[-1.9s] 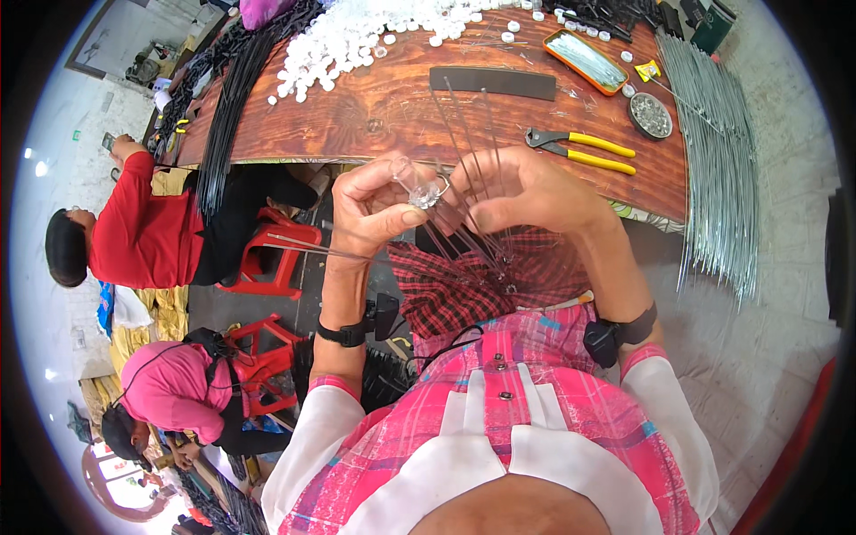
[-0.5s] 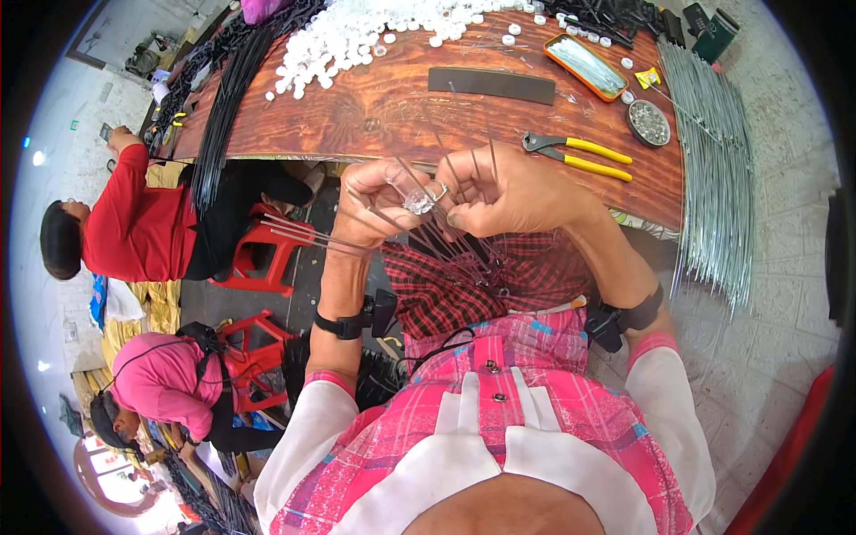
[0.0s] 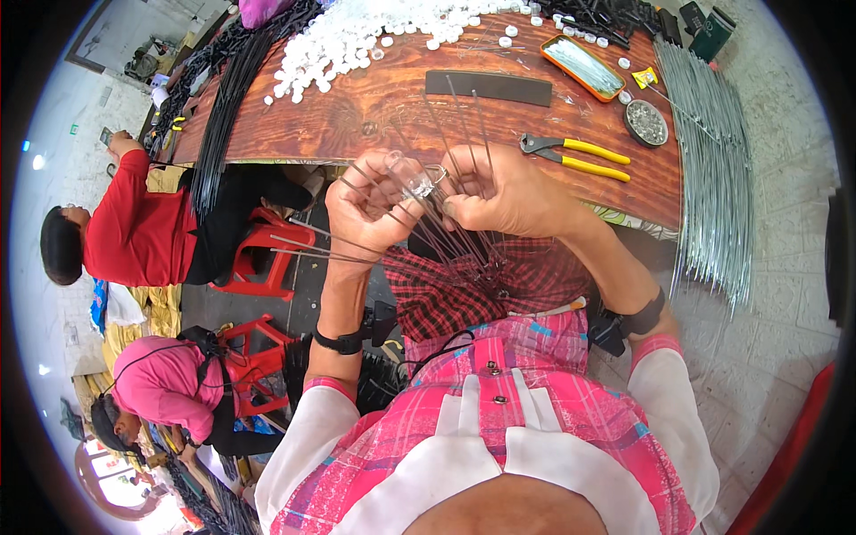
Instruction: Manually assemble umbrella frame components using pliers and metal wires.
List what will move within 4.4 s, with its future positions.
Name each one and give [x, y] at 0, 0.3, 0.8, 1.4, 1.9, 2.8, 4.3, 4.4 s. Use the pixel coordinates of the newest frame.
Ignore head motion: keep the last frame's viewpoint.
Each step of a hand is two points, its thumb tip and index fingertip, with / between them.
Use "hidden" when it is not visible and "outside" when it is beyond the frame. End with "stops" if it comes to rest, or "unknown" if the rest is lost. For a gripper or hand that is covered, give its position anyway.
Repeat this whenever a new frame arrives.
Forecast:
umbrella rib frame with clear plastic runner: [437, 213] [433, 211] [430, 216] [436, 209] [442, 201] [451, 198] [438, 193] [436, 192]
left hand: [420, 200]/[402, 171] [418, 197]/[396, 182] [417, 210]/[400, 183] [414, 207]/[415, 171] [418, 198]/[424, 164] [426, 194]/[449, 156] [421, 186]/[409, 153] [419, 187]/[408, 154]
right hand: [448, 211]/[454, 204] [444, 211]/[447, 200] [443, 208]/[446, 201] [447, 204]/[441, 192] [450, 197]/[445, 180] [459, 192]/[464, 183] [439, 199]/[445, 179] [439, 200]/[445, 180]

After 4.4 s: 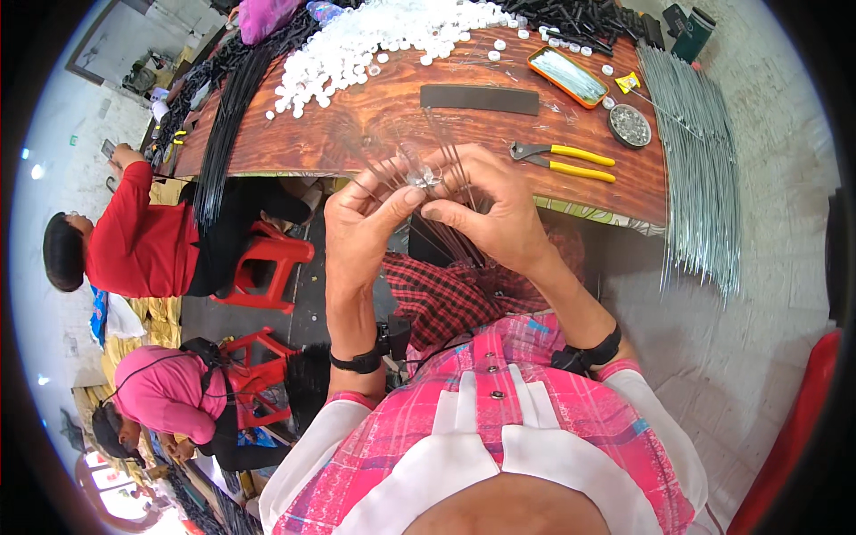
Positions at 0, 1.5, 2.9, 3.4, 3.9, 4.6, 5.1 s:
umbrella rib frame with clear plastic runner: [433, 198] [429, 199] [437, 216] [442, 197] [444, 203] [446, 201] [441, 207]
left hand: [418, 193]/[406, 164] [414, 182]/[399, 154] [422, 205]/[428, 178] [398, 187]/[409, 147] [431, 196]/[415, 154] [436, 182]/[416, 161] [432, 196]/[425, 168]
right hand: [436, 205]/[442, 186] [432, 191]/[442, 184] [444, 212]/[449, 209] [446, 193]/[454, 189] [457, 200]/[454, 194] [456, 188]/[465, 185] [465, 202]/[456, 205]

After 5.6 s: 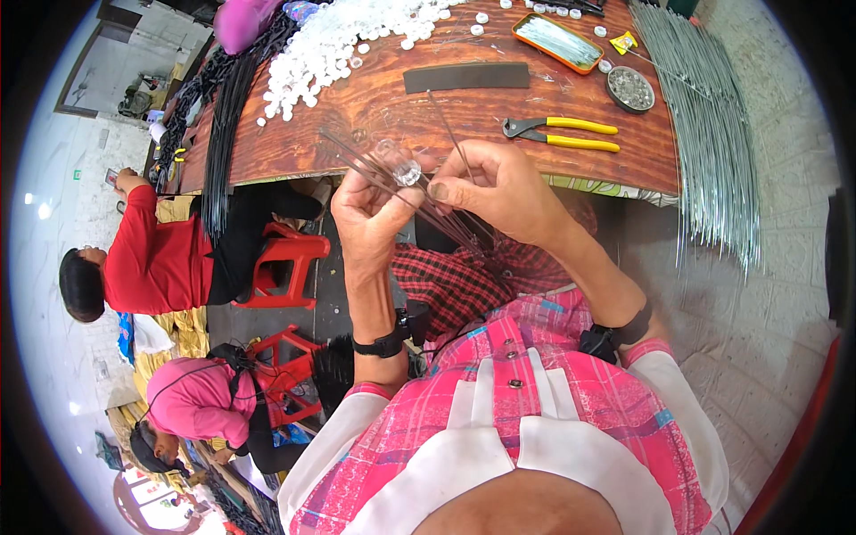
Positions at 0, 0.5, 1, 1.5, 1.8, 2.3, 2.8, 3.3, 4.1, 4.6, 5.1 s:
umbrella rib frame with clear plastic runner: [425, 199] [423, 197] [414, 192] [392, 204] [393, 218] [421, 192] [409, 193] [394, 203] [405, 203] stops
left hand: [417, 190]/[399, 154] [414, 180]/[400, 146] [408, 183]/[394, 146] [373, 206]/[361, 141] [370, 225]/[381, 154] [393, 179]/[384, 145] [386, 185]/[382, 154] [374, 200]/[378, 178] [386, 204]/[376, 178] [381, 201]/[375, 177] [381, 197]/[378, 170]
right hand: [438, 190]/[442, 187] [432, 187]/[441, 188] [425, 192]/[434, 183] [426, 182]/[415, 180] [420, 201]/[394, 221] [439, 182]/[407, 204] [433, 185]/[415, 188] [412, 202]/[419, 187] [429, 153]/[413, 127] [425, 204]/[430, 186] [426, 201]/[435, 190]

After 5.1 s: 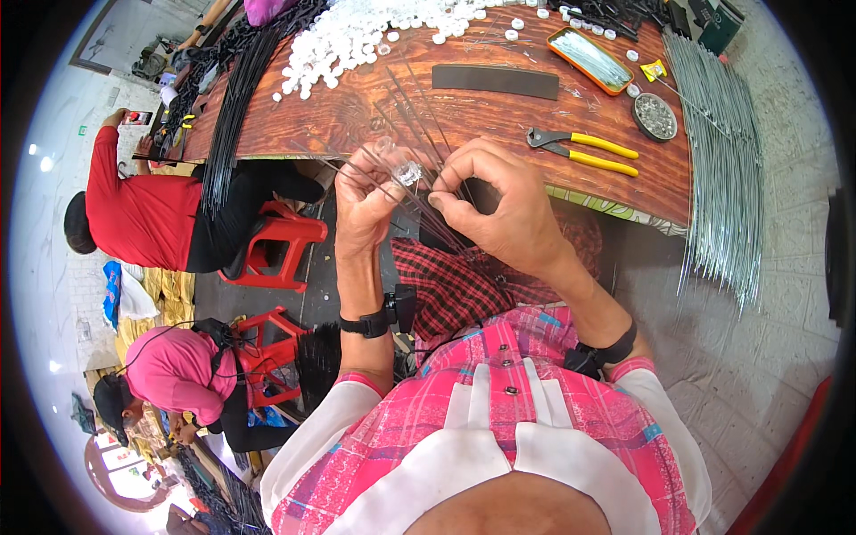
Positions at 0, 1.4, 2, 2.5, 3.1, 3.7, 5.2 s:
umbrella rib frame with clear plastic runner: [421, 197] [442, 190] stops
left hand: [400, 189]/[399, 161] [420, 180]/[417, 157] [419, 187]/[415, 164] [415, 185]/[413, 154] [413, 185]/[413, 162] [411, 186]/[410, 159] [427, 184]/[409, 166]
right hand: [447, 199]/[458, 189] [459, 188]/[462, 172] [465, 196]/[468, 179] [459, 201]/[463, 185] [467, 189]/[457, 179] [464, 190]/[454, 179] [454, 194]/[468, 186]

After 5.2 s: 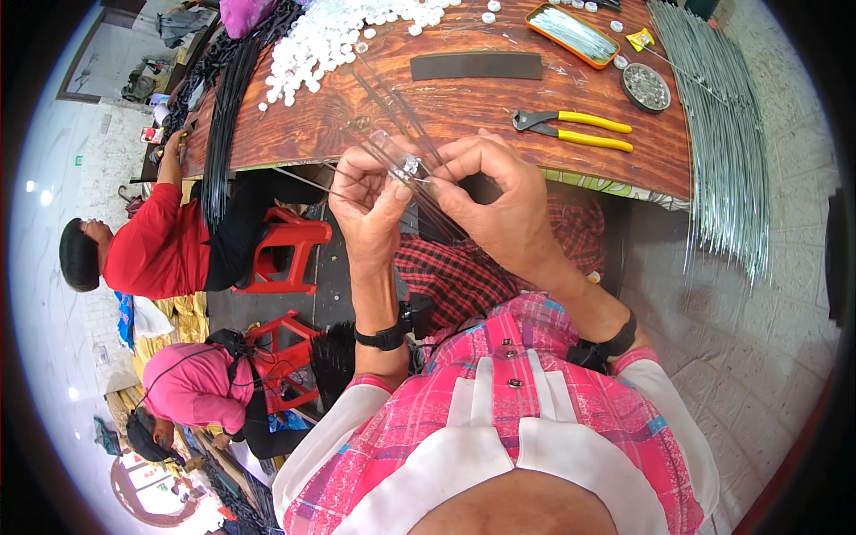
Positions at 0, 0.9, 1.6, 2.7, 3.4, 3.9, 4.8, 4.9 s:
left hand: [409, 180]/[389, 164] [402, 177]/[381, 157] [395, 186]/[382, 157] [384, 201]/[374, 167] [387, 205]/[378, 164] [392, 201]/[382, 168] [393, 192]/[385, 165] [393, 193]/[385, 165]

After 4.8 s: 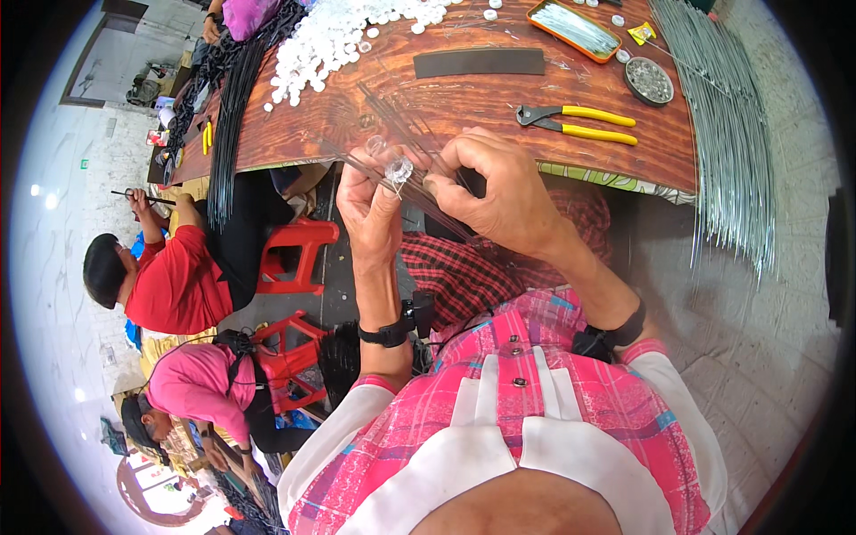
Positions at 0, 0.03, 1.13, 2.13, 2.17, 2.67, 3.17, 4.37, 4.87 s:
umbrella rib frame with clear plastic runner: [415, 193] [416, 193] [432, 187] [435, 181] [435, 182] [432, 181] [441, 170] [440, 165] [458, 168]
left hand: [396, 188]/[388, 161] [396, 188]/[388, 162] [423, 189]/[406, 147] [425, 164]/[401, 141] [425, 166]/[401, 140] [422, 163]/[403, 137] [433, 154]/[414, 127] [429, 151]/[435, 119] [441, 151]/[471, 119]
right hand: [439, 183]/[452, 176] [438, 184]/[451, 176] [446, 172]/[453, 127] [459, 165]/[466, 148] [458, 163]/[467, 146] [448, 164]/[452, 153] [448, 158]/[456, 133] [456, 145]/[422, 176] [480, 141]/[451, 193]

